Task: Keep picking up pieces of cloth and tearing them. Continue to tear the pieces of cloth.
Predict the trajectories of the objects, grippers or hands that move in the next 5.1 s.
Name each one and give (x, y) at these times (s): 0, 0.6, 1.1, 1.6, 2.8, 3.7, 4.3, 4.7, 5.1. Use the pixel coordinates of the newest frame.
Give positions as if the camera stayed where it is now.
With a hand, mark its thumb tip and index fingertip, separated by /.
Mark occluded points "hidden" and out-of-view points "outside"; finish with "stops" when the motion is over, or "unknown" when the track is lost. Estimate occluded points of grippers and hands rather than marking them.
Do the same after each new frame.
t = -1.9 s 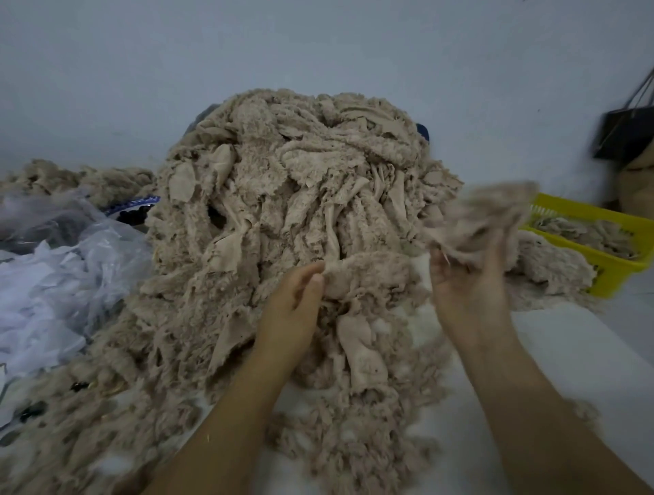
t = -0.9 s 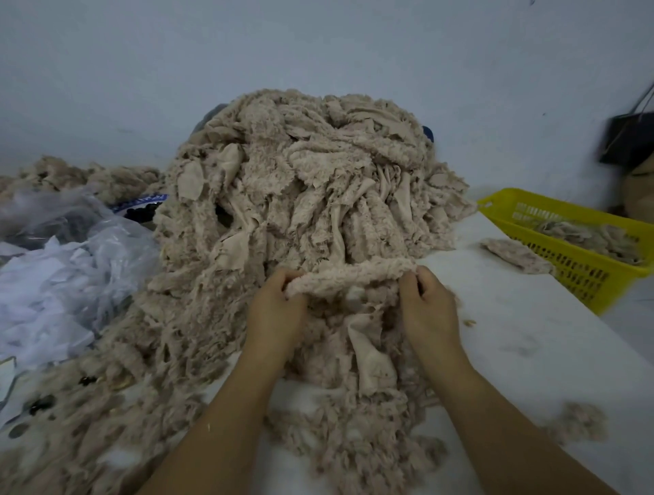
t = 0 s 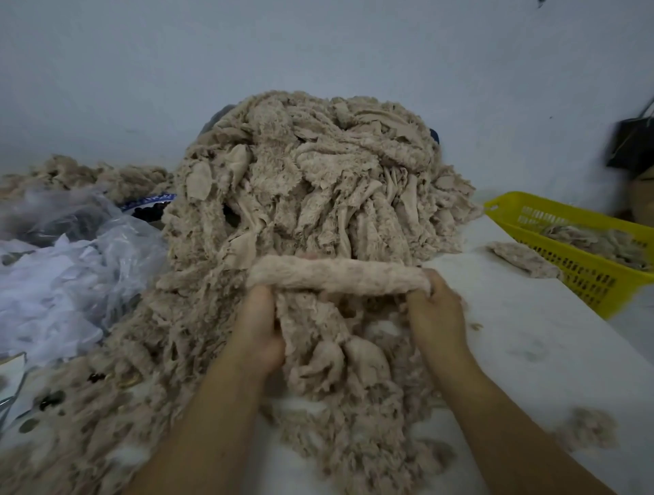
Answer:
fuzzy beige cloth piece: (332, 280) (315, 324) (355, 289) (363, 295) (328, 295) (337, 293) (323, 296) (298, 297) (310, 293)
left hand: (287, 258)/(319, 261) (312, 270)/(335, 262) (314, 263)/(308, 245) (353, 293)/(349, 305) (257, 259)/(280, 266) (331, 266)/(346, 277) (268, 253)/(297, 255) (272, 254)/(304, 256) (299, 258)/(322, 254)
right hand: (413, 284)/(410, 258) (301, 348)/(313, 309) (371, 304)/(384, 316) (383, 271)/(353, 296) (399, 265)/(391, 297) (363, 282)/(363, 303) (405, 266)/(400, 310) (321, 327)/(323, 286) (372, 281)/(349, 303)

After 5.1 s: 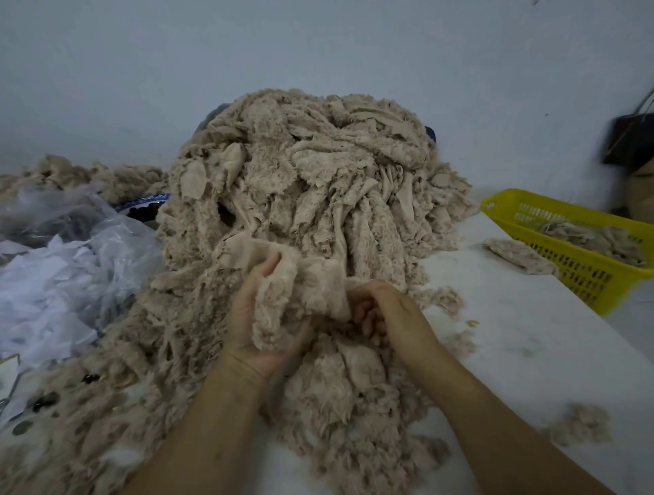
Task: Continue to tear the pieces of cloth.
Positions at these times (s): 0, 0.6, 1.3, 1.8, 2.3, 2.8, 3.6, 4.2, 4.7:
fuzzy beige cloth piece: (305, 291) (362, 297) (373, 294) (356, 298) (368, 308) (296, 308) (370, 313) (358, 309) (365, 325)
left hand: (293, 256)/(316, 252) (349, 277)/(338, 306) (339, 274)/(348, 291) (353, 285)/(344, 283) (356, 288)/(340, 308) (246, 250)/(266, 255) (375, 304)/(343, 318) (358, 291)/(348, 305) (368, 301)/(362, 311)
right hand: (367, 278)/(344, 301) (402, 262)/(385, 252) (403, 269)/(374, 259) (376, 275)/(380, 286) (409, 262)/(394, 277) (461, 270)/(455, 276) (382, 264)/(361, 280) (346, 289)/(336, 311) (417, 258)/(402, 262)

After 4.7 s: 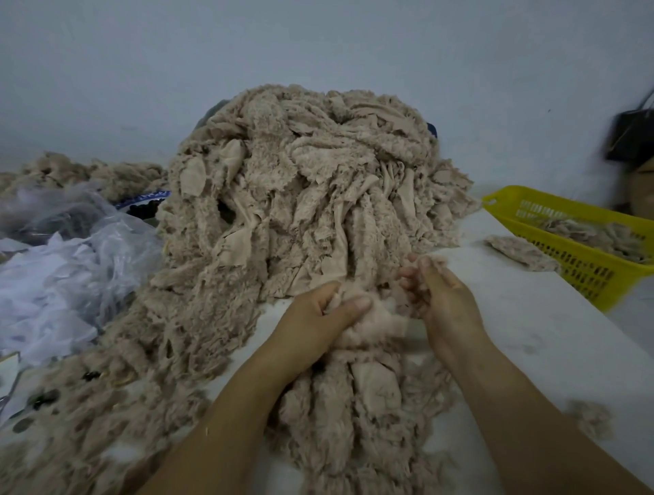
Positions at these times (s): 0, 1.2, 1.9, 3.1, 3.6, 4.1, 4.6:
fuzzy beige cloth piece: (366, 322) (353, 293) (510, 266) stops
ragged beige cloth piece: hidden hidden (331, 305) (361, 296) (357, 306) (379, 299) (307, 295)
left hand: (369, 297)/(362, 308) (354, 293)/(365, 281) (307, 271)/(304, 293) (360, 317)/(350, 332) (345, 278)/(354, 303) (289, 254)/(303, 308) (283, 253)/(298, 252)
right hand: (418, 254)/(403, 259) (351, 280)/(353, 259) (374, 269)/(360, 286) (349, 274)/(344, 282) (343, 289)/(342, 295) (414, 249)/(402, 247) (348, 312)/(360, 327)

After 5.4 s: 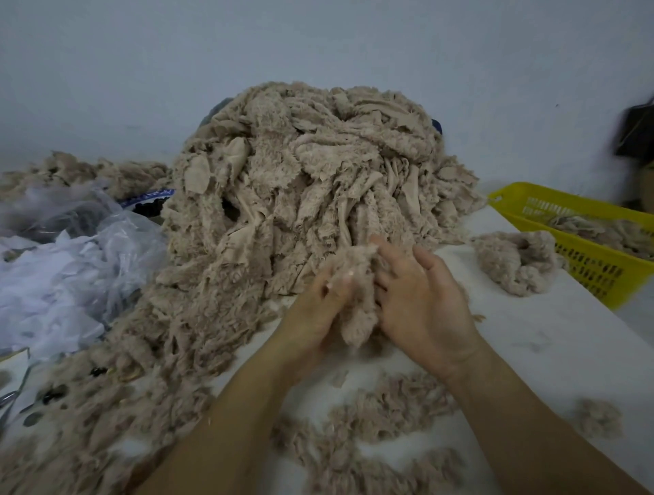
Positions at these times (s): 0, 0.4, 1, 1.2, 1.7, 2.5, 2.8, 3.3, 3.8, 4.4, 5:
ragged beige cloth piece: (356, 291) (332, 285) (346, 298) (376, 277) (385, 278) (401, 280) (540, 247) (547, 254) stops
long beige cloth strip: hidden hidden hidden hidden hidden hidden (387, 270) (365, 299) (332, 303) (357, 298) (340, 303)
left hand: (359, 267)/(360, 260) (310, 264)/(329, 259) (332, 276)/(345, 272) (337, 253)/(339, 242) (361, 280)/(370, 276) (352, 286)/(348, 319) (394, 330)/(403, 322) (349, 274)/(368, 309) (331, 268)/(354, 267) (350, 262)/(369, 281) (322, 266)/(341, 266)
right hand: (408, 246)/(365, 240) (392, 252)/(371, 248) (345, 284)/(335, 271) (380, 265)/(369, 259) (379, 269)/(375, 250) (406, 260)/(392, 262) (465, 238)/(446, 242) (366, 282)/(374, 324) (369, 269)/(355, 302) (377, 278)/(375, 288) (352, 287)/(358, 303)

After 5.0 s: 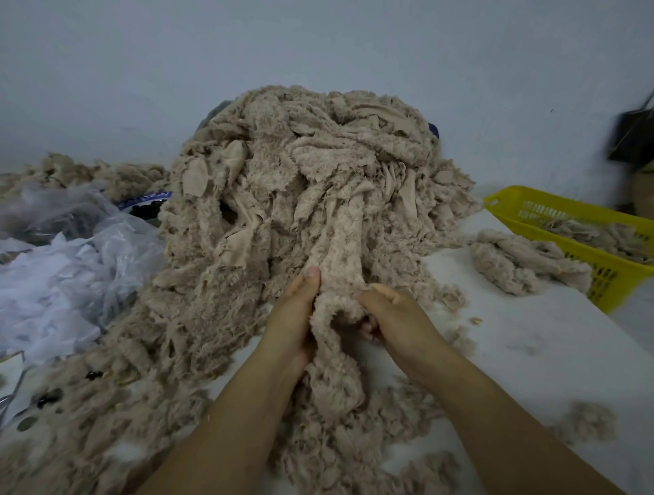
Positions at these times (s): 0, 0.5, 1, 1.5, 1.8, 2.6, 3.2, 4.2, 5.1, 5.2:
long beige cloth strip: (337, 306) (362, 308) (370, 305) (364, 311) (406, 305) (332, 295) (332, 305) (338, 303) (361, 310) (364, 317)
left hand: (320, 269)/(338, 269) (358, 277)/(356, 294) (334, 271)/(348, 306) (300, 262)/(319, 258) (242, 268)/(252, 252) (313, 265)/(326, 267) (337, 272)/(354, 272) (321, 263)/(346, 266) (366, 292)/(378, 295) (375, 306)/(389, 313)
right hand: (350, 290)/(356, 306) (375, 265)/(349, 268) (386, 264)/(368, 259) (365, 290)/(355, 269) (419, 267)/(403, 254) (317, 323)/(300, 281) (354, 278)/(345, 304) (345, 286)/(339, 304) (381, 253)/(350, 272) (392, 256)/(350, 276)

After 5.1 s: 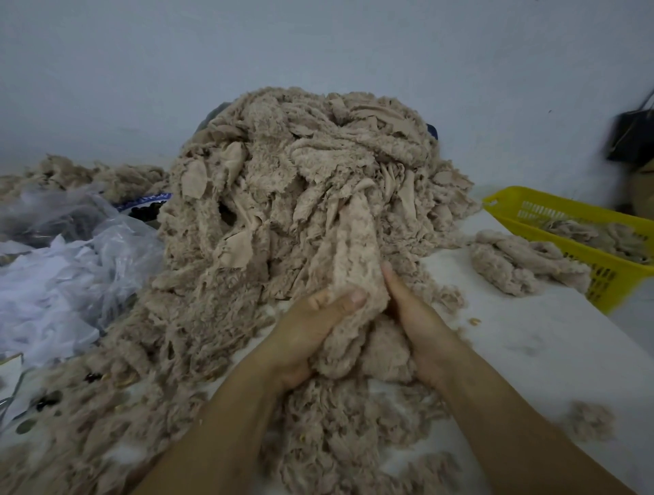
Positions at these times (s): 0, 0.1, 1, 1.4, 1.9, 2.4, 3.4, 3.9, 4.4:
long beige cloth strip: (360, 311) (363, 318) (339, 328) (332, 330) (351, 328) (333, 333) (370, 312) (347, 282) (345, 297)
left hand: (365, 294)/(377, 296) (374, 308)/(388, 314) (343, 280)/(359, 286) (327, 264)/(354, 278) (355, 279)/(371, 304) (303, 259)/(343, 264) (315, 251)/(357, 285) (321, 272)/(346, 271) (346, 275)/(365, 278)
right hand: (380, 255)/(349, 273) (391, 257)/(348, 277) (329, 305)/(355, 317) (327, 303)/(336, 320) (381, 267)/(383, 288) (346, 279)/(330, 290) (408, 253)/(385, 251) (426, 248)/(408, 245) (331, 308)/(342, 294)

